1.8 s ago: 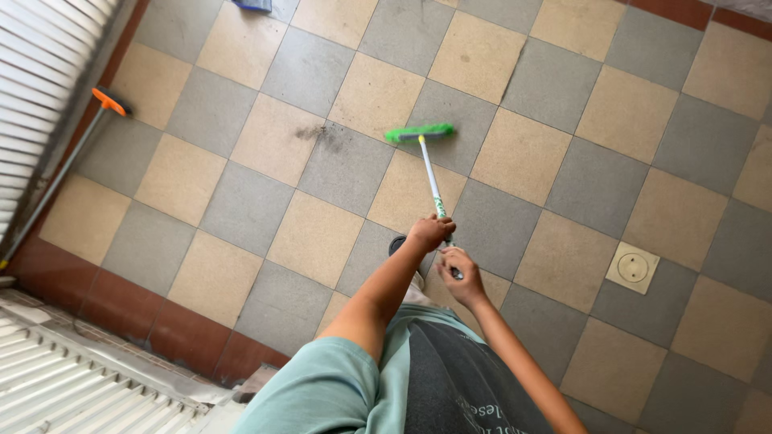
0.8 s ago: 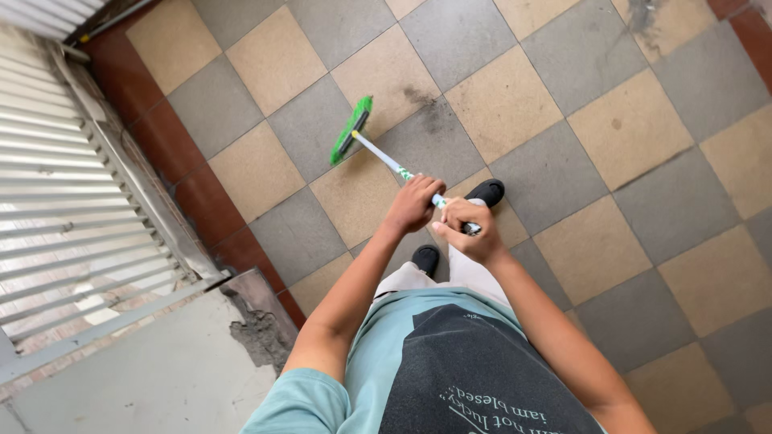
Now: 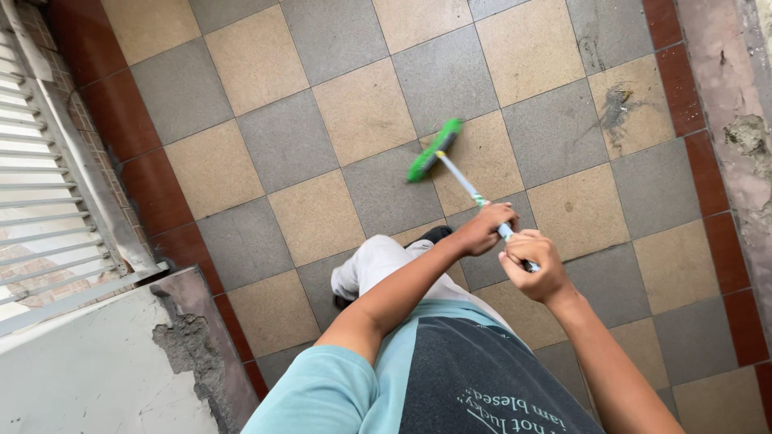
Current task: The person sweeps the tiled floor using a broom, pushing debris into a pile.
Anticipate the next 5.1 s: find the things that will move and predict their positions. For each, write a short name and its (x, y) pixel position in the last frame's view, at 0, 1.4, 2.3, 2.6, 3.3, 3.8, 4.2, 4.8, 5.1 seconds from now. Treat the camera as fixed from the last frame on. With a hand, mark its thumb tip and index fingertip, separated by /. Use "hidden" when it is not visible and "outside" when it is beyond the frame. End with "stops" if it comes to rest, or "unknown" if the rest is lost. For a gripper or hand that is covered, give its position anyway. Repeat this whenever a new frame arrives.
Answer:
green broom with white handle: (463, 181) (451, 173) (364, 172) (416, 180) (472, 200) (433, 194) (551, 202) (438, 180) (335, 154)
left hand: (496, 230)/(509, 227) (494, 225)/(491, 222) (416, 208)/(409, 210) (460, 223)/(466, 218) (499, 255)/(493, 251) (483, 240)/(474, 242) (545, 254)/(533, 251) (479, 243)/(476, 233) (401, 191)/(393, 195)
right hand: (505, 257)/(521, 269) (486, 240)/(503, 252) (411, 245)/(429, 246) (468, 250)/(484, 255) (493, 296)/(520, 307) (488, 269)/(504, 277) (511, 281)/(527, 287) (496, 270)/(509, 288) (400, 199)/(396, 215)

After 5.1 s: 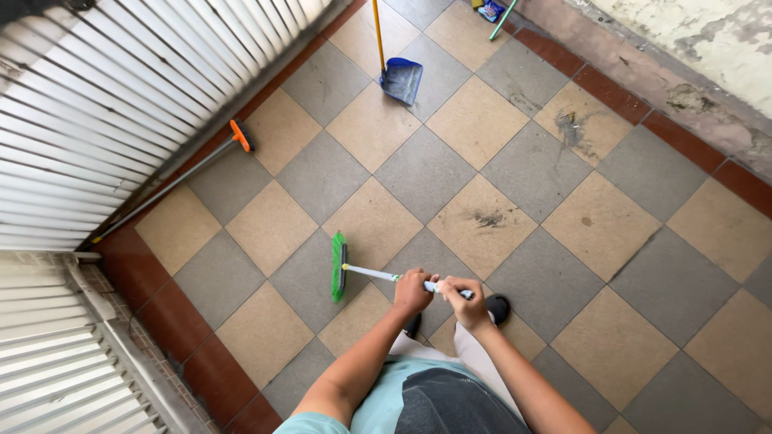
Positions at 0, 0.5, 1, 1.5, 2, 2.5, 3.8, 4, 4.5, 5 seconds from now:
green broom with white handle: (374, 274) (467, 223) (596, 159) (507, 154) (491, 158) (533, 142) (451, 148) (414, 149) (357, 179) (450, 181)
left hand: (439, 279)/(433, 285) (521, 246)/(517, 250) (610, 210)/(593, 215) (567, 187)/(548, 194) (535, 202)/(535, 200) (541, 195)/(533, 194) (479, 189)/(463, 194) (456, 187)/(445, 192) (415, 206)/(410, 212) (471, 224)/(459, 227)
right hand: (443, 286)/(447, 300) (531, 244)/(535, 252) (597, 205)/(618, 211) (594, 171)/(597, 187) (537, 178)/(554, 188) (498, 169)/(512, 176) (425, 184)/(438, 187) (414, 180)/(432, 182) (398, 197)/(411, 202) (430, 233)/(441, 240)

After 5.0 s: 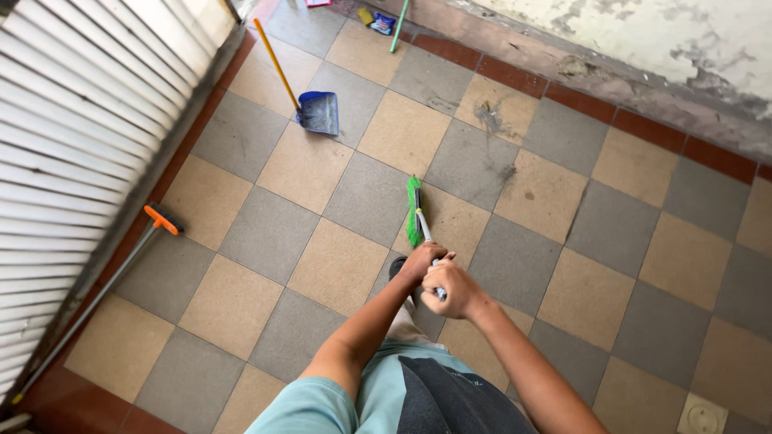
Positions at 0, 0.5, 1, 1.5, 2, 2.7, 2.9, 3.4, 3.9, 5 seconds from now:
green broom with white handle: (425, 227) (471, 356) outside (447, 323) (476, 416) (470, 287) (467, 242) (503, 275) (505, 192) (656, 185)
left hand: (454, 256)/(442, 260) (510, 427)/(490, 416) outside (435, 389)/(430, 380) outside (453, 337)/(441, 333) (438, 305)/(443, 295) (514, 321)/(492, 319) (502, 265)/(496, 257) (608, 228)/(603, 228)
right hand: (430, 294)/(444, 298) outside outside outside outside (451, 365)/(451, 376) (436, 336)/(433, 338) (505, 320)/(508, 342) (520, 273)/(522, 282) (658, 160)/(668, 175)

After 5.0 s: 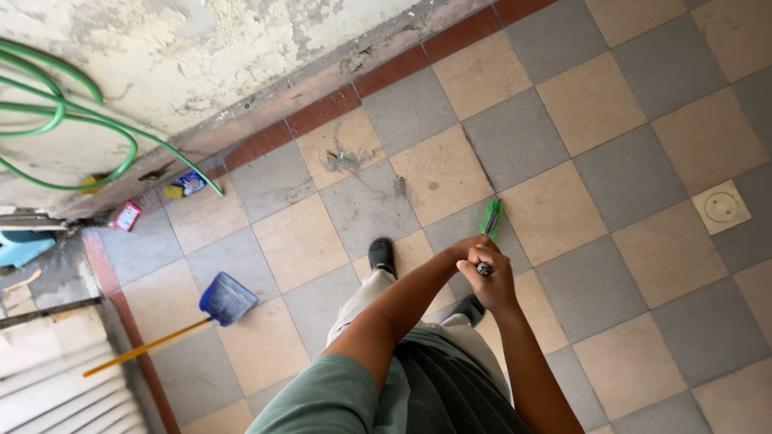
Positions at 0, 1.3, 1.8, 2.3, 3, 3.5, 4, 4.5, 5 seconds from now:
green broom with white handle: (490, 229) (284, 176) (402, 149) (353, 156) (304, 180) (331, 134) (397, 38) (339, 73) (308, 126)
left hand: (496, 267)/(493, 266) (358, 214)/(349, 223) (463, 195)/(453, 198) (403, 188)/(391, 205) (372, 210)/(359, 223) (426, 170)/(417, 169) (459, 68)/(460, 60) (407, 80)/(404, 83) (379, 107)/(375, 113)
right hand: (462, 261)/(481, 271) (338, 224)/(352, 224) (423, 172)/(433, 188) (358, 210)/(378, 210) (337, 230)/(354, 232) (435, 138)/(438, 158) (411, 33)/(435, 36) (386, 28)/(403, 32) (371, 62)/(387, 57)

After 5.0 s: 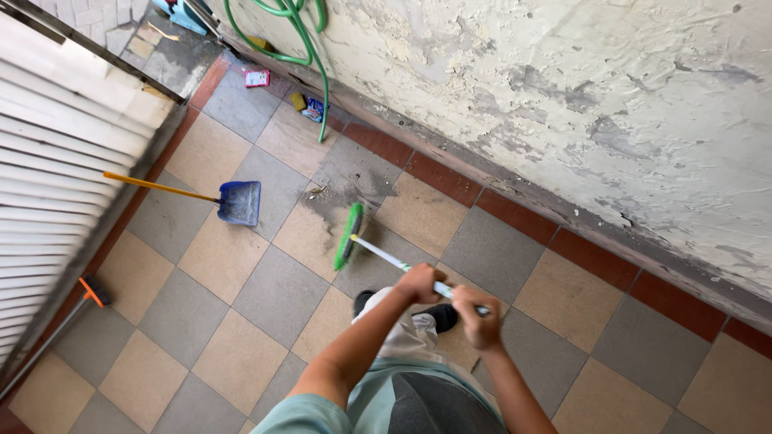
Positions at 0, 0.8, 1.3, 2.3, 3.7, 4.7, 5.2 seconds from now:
green broom with white handle: (384, 256) (456, 188) (371, 140) (335, 129) (321, 190) (348, 240) outside
left hand: (445, 293)/(438, 290) (484, 237)/(483, 235) (418, 177)/(416, 175) (414, 132)/(407, 148) (397, 179)/(396, 194) (415, 216)/(415, 226) (450, 357)/(462, 365)
right hand: (461, 301)/(472, 318) (453, 214)/(465, 225) (387, 151)/(401, 158) (396, 110)/(410, 115) (379, 184)/(391, 177) (429, 241)/(445, 239) (490, 412)/(492, 376)

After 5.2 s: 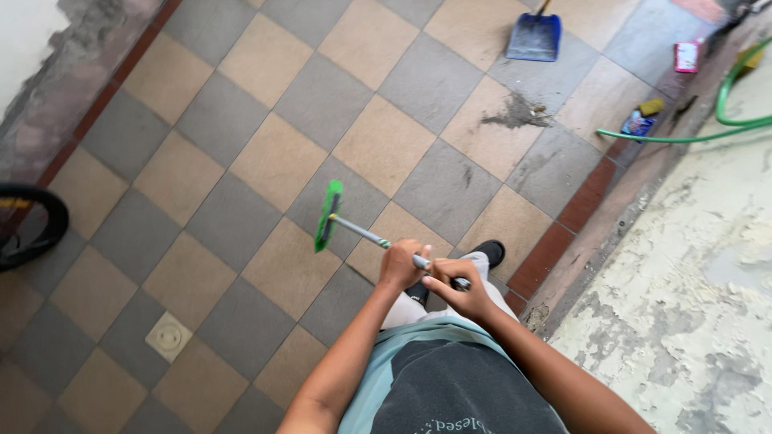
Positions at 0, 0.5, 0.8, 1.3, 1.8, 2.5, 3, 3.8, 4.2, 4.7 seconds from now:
green broom with white handle: (362, 233) (409, 226) (487, 175) (533, 147) (382, 253) (512, 173) (476, 193) (535, 145) (566, 103) (463, 88)
left hand: (432, 247)/(421, 258) (462, 237)/(462, 238) (538, 191)/(533, 200) (561, 176)/(546, 186) (427, 235)/(428, 239) (549, 187)/(545, 192) (520, 198)/(512, 223) (576, 174)/(564, 187) (591, 145)/(575, 156) (510, 123)/(505, 131)
right hand: (424, 282)/(455, 286) (457, 267)/(481, 263) (538, 221)/(556, 216) (548, 225)/(565, 217) (458, 258)/(474, 251) (552, 223)/(570, 218) (561, 245)/(584, 238) (613, 215)/(630, 207) (604, 197)/(616, 193) (540, 114)/(562, 110)

